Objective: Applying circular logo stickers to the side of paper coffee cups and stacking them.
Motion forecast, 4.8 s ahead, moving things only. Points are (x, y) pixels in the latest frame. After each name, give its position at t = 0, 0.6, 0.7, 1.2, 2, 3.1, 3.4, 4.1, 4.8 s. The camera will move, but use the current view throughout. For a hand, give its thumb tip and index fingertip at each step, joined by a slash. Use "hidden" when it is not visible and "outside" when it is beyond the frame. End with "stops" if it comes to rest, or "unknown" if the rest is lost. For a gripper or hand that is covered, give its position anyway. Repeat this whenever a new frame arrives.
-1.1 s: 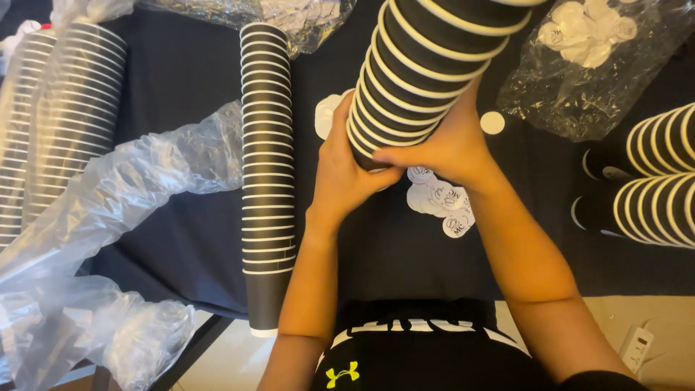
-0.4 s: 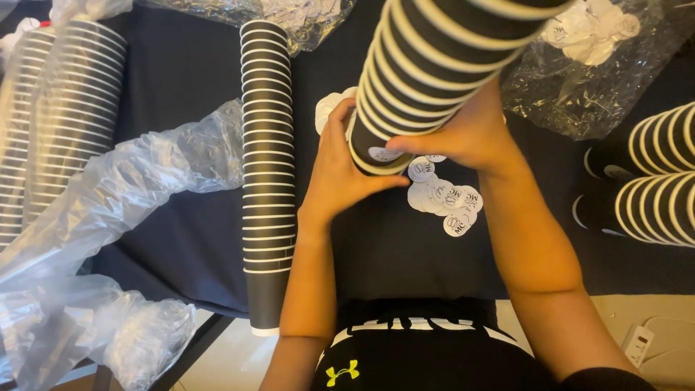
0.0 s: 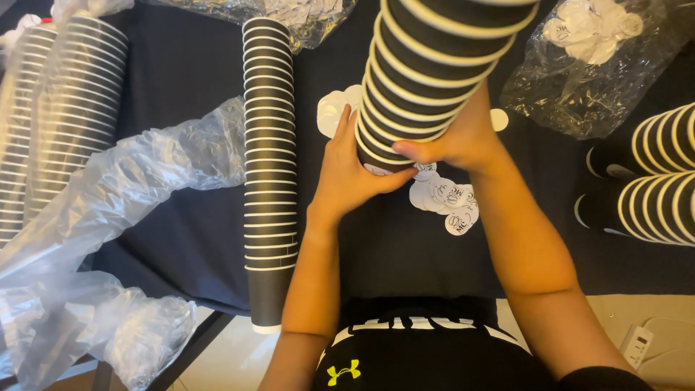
stack of black paper cups: (429, 71) (448, 61) (438, 65) (447, 68) (444, 66) (453, 63) (457, 64) (467, 55) (449, 51)
left hand: (416, 168)/(380, 102) (417, 164)/(371, 91) (424, 169)/(370, 84) (426, 183)/(358, 80) (416, 173)/(380, 92) (428, 173)/(348, 55) (418, 167)/(376, 77) (418, 160)/(368, 60) (435, 173)/(316, 22)
right hand: (391, 137)/(425, 46) (401, 140)/(431, 50) (394, 147)/(425, 54) (399, 148)/(425, 60) (405, 145)/(425, 58) (402, 146)/(430, 33) (408, 146)/(418, 39) (406, 149)/(430, 51) (395, 133)/(421, 24)

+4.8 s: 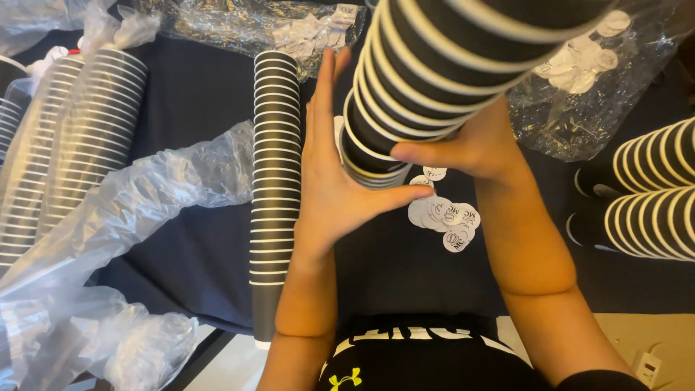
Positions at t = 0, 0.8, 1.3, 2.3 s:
stack of black paper cups: (440, 78) (446, 80) (437, 52) (418, 28)
left hand: (431, 184)/(326, 54) (429, 160)/(344, 39) (441, 174)/(329, 5) (443, 125)/(382, 11)
right hand: (394, 149)/(416, 56) (405, 149)/(438, 36) (413, 116)/outside (432, 42)/outside

